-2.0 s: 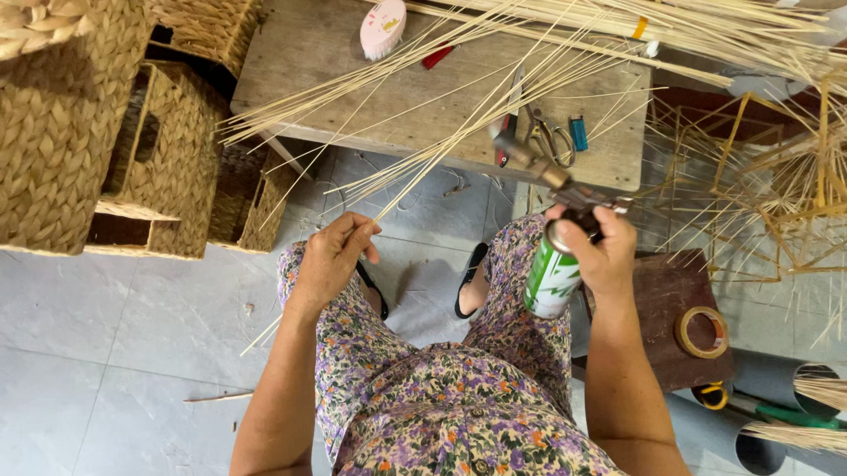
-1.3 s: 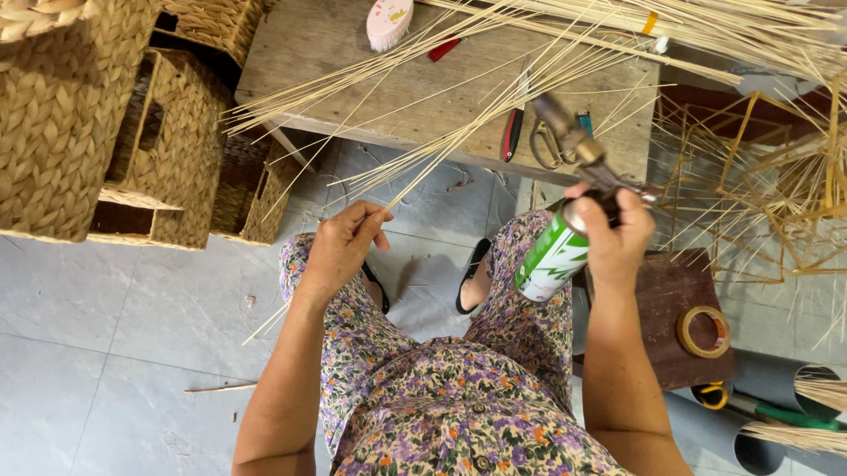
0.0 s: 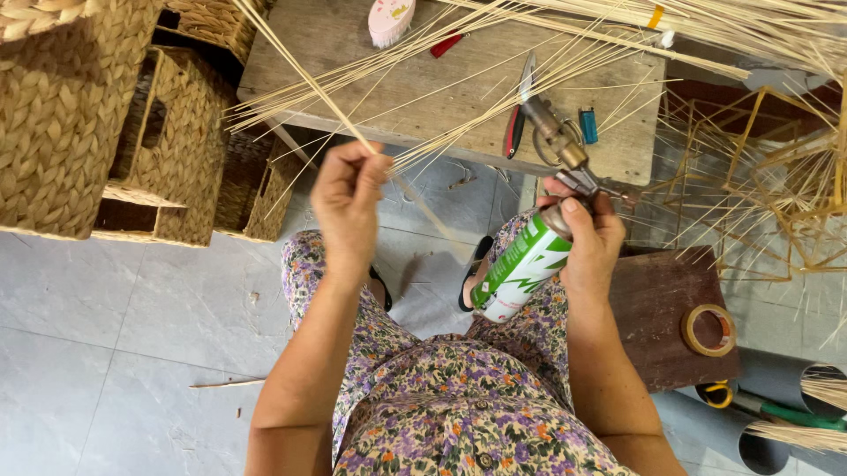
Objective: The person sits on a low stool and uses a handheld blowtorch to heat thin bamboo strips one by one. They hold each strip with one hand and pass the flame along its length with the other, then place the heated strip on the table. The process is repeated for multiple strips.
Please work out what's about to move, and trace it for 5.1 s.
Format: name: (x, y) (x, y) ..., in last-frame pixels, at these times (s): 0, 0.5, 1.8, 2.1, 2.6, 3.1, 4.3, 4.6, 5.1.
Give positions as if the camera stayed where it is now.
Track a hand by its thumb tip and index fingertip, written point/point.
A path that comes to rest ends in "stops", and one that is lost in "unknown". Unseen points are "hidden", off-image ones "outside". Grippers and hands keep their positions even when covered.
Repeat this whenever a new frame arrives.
blowtorch with green and white gas canister: (556, 216) (528, 225) (549, 241) (536, 247) (587, 212) (595, 204) (538, 248) (574, 214) (577, 212)
pair of thin bamboo strips: (333, 108) (276, 137) (413, 173) (418, 184) (415, 202) (414, 206) (421, 186) (421, 190) (416, 196)
left hand: (378, 160)/(375, 153) (471, 196)/(466, 189) (390, 215)/(395, 203) (396, 221)/(401, 210) (390, 234)/(397, 224) (392, 236)/(398, 223) (401, 216)/(403, 214) (396, 222)/(400, 215) (392, 229)/(395, 217)
right hand: (571, 203)/(568, 182) (530, 214)/(529, 199) (555, 235)/(553, 217) (531, 247)/(533, 216) (595, 200)/(596, 185) (602, 193)/(603, 175) (530, 251)/(530, 221) (579, 203)/(578, 191) (582, 202)/(582, 190)

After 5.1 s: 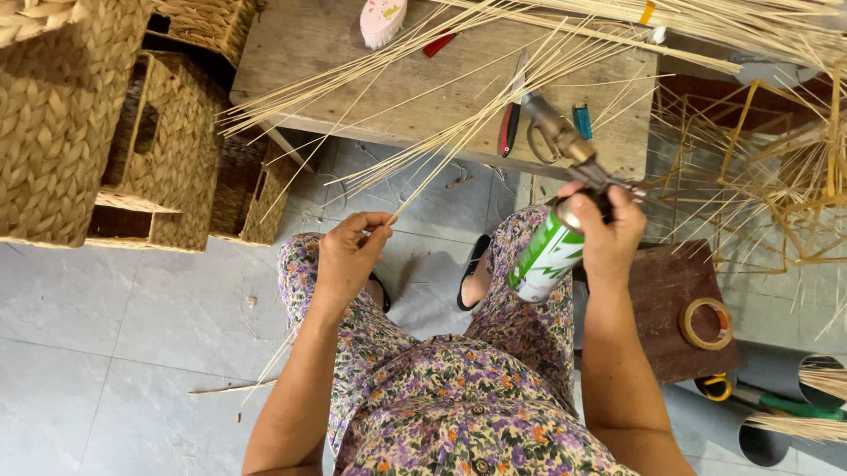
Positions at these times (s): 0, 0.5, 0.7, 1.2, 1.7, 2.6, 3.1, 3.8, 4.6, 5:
blowtorch with green and white gas canister: (573, 209) (553, 228) (535, 244) (560, 220) (570, 209) (574, 205) (593, 191) (603, 198) (601, 205) (606, 207)
pair of thin bamboo strips: (412, 196) (412, 181) (412, 178) (411, 179) (409, 187) (393, 203) (388, 205) (388, 183) (453, 131) hidden
left hand: (388, 230)/(391, 218) (387, 215)/(390, 203) (394, 203)/(394, 193) (391, 204)/(394, 193) (389, 212)/(392, 201) (367, 230)/(370, 219) (360, 234)/(363, 223) (368, 214)/(370, 199) (482, 113)/(493, 98) (409, 107)/(403, 83)
right hand: (578, 198)/(578, 186) (550, 226)/(547, 207) (524, 252)/(521, 221) (557, 215)/(560, 192) (574, 201)/(582, 180) (577, 197)/(583, 177) (600, 178)/(605, 164) (615, 187)/(625, 174) (605, 199)/(613, 190) (615, 202)/(622, 193)

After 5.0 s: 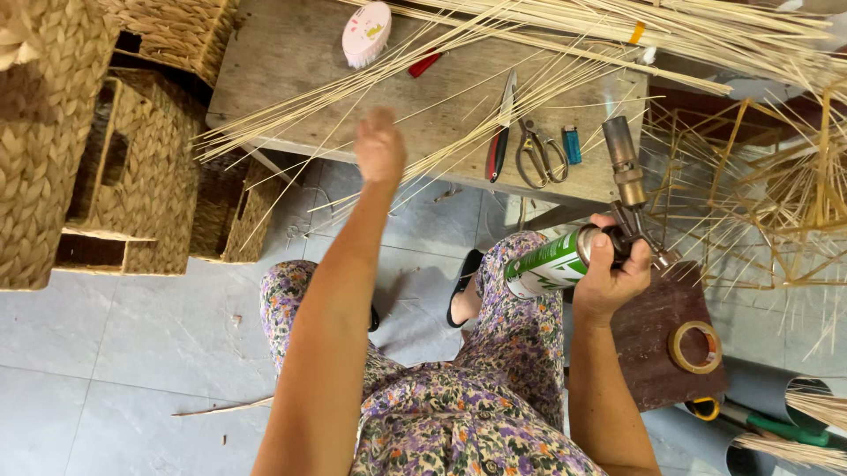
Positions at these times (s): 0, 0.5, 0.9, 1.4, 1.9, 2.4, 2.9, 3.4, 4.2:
blowtorch with green and white gas canister: (596, 241) (586, 238) (587, 237) (569, 239) (516, 266) (575, 233) (580, 233) (590, 232) (529, 276)
pair of thin bamboo strips: (336, 130) (343, 145) (335, 129) (361, 196) (370, 242) stops
left hand: (396, 125)/(389, 101) (358, 129)/(347, 126) (351, 123)/(355, 110) (347, 217)/(351, 209) (352, 254)/(353, 245) (345, 264)/(347, 257) (339, 268)/(341, 260) (339, 273)/(344, 265) (350, 259)/(355, 253)
right hand: (604, 237)/(612, 227) (590, 234)/(598, 222) (594, 233)/(599, 223) (567, 233)/(586, 211) (498, 272)/(503, 245) (580, 225)/(589, 207) (585, 221)/(588, 212) (597, 219)/(599, 205) (519, 279)/(521, 251)

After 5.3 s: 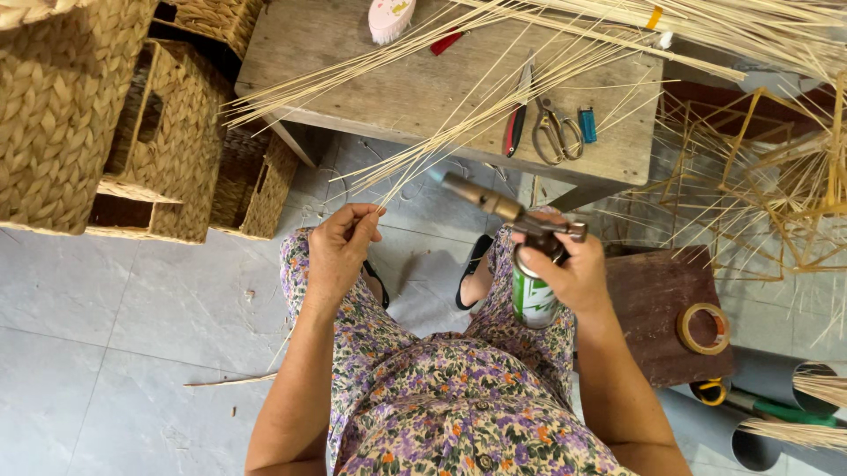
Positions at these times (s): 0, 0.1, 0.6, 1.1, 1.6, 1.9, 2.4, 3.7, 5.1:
blowtorch with green and white gas canister: (533, 247) (535, 241) (570, 220) (541, 223) (524, 221) (522, 219) (533, 218) (553, 220) (552, 225)
pair of thin bamboo strips: (400, 185) (400, 186) (371, 165) (330, 112) (348, 213) (489, 212) (419, 212) (401, 198) (401, 199)
left hand: (374, 216)/(380, 209) (374, 216)/(380, 209) (357, 194)/(365, 191) (392, 149)/(394, 148) (469, 217)/(473, 214) (452, 253)/(456, 223) (406, 231)/(409, 224) (367, 237)/(368, 233) (365, 236)/(368, 232)
right hand: (528, 250)/(528, 222) (528, 244)/(528, 217) (586, 206)/(584, 193) (555, 208)/(552, 185) (529, 208)/(525, 196) (525, 204)/(525, 197) (538, 205)/(539, 185) (554, 205)/(553, 189) (552, 215)/(550, 194)

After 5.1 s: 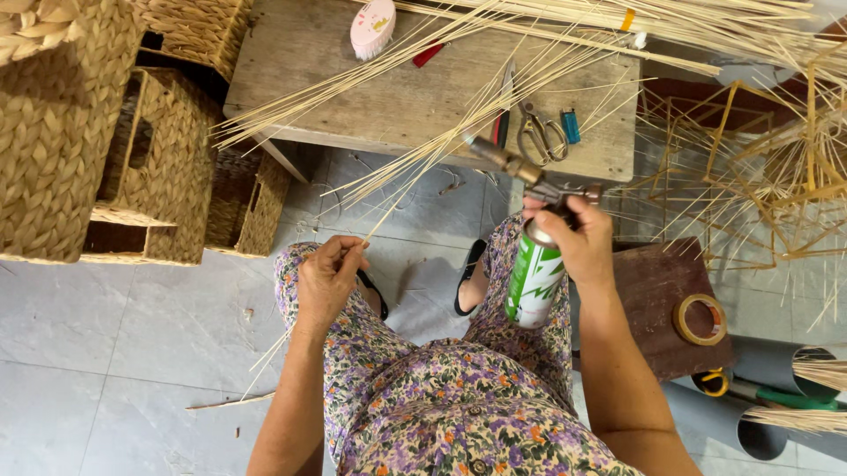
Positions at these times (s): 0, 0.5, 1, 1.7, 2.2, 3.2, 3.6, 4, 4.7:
blowtorch with green and white gas canister: (543, 225) (561, 209) (595, 182) (528, 247) (583, 203) (590, 210) (583, 212) stops
pair of thin bamboo strips: hidden hidden hidden hidden hidden hidden hidden (352, 93) (351, 68)
left hand: (359, 246)/(363, 242) (361, 249)/(365, 245) (361, 254)/(365, 248) (369, 231)/(374, 226) (388, 196)/(391, 183) (439, 121)/(439, 108) (339, 102)/(336, 96) (337, 102)/(335, 91) (351, 66)/(349, 62)
right hand: (542, 215)/(539, 195) (567, 192)/(567, 174) (604, 166)/(607, 145) (519, 249)/(512, 231) (590, 191)/(594, 178) (599, 203)/(604, 194) (591, 207)/(596, 194) (589, 207)/(594, 195) (582, 206)/(588, 192)

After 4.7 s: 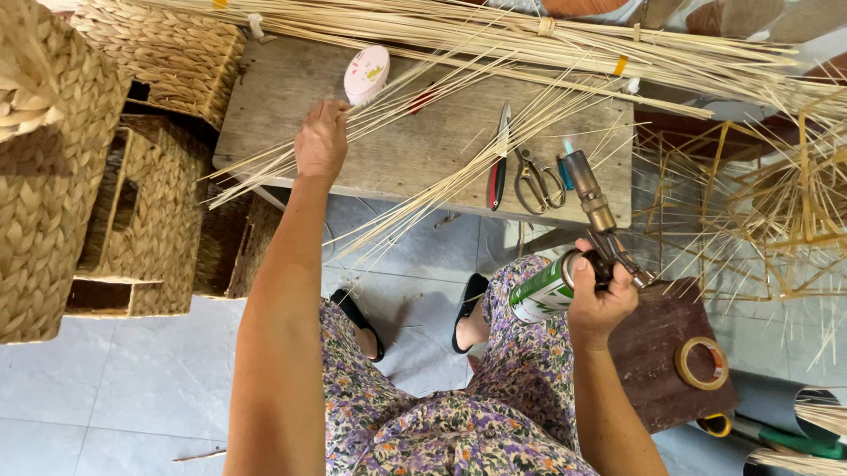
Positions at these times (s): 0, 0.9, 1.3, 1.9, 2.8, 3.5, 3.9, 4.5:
blowtorch with green and white gas canister: (580, 264) (536, 276) (540, 279) (570, 263) (605, 248) (568, 271) (528, 312) (558, 281)
pair of thin bamboo strips: (345, 114) (396, 227) (389, 247) (391, 252) (383, 256) (384, 255) (390, 251) (390, 252)
left hand: (345, 112)/(344, 108) (361, 275)/(364, 261) (352, 291)/(355, 278) (350, 300)/(353, 288) (343, 305)/(347, 293) (350, 297)/(353, 288) (358, 292)/(363, 282) (358, 293)/(363, 282)
right hand: (584, 259)/(590, 246) (523, 283)/(529, 256) (531, 279)/(537, 254) (575, 257)/(584, 233) (617, 238)/(622, 222) (571, 262)/(574, 239) (516, 319)/(512, 293) (559, 274)/(561, 250)

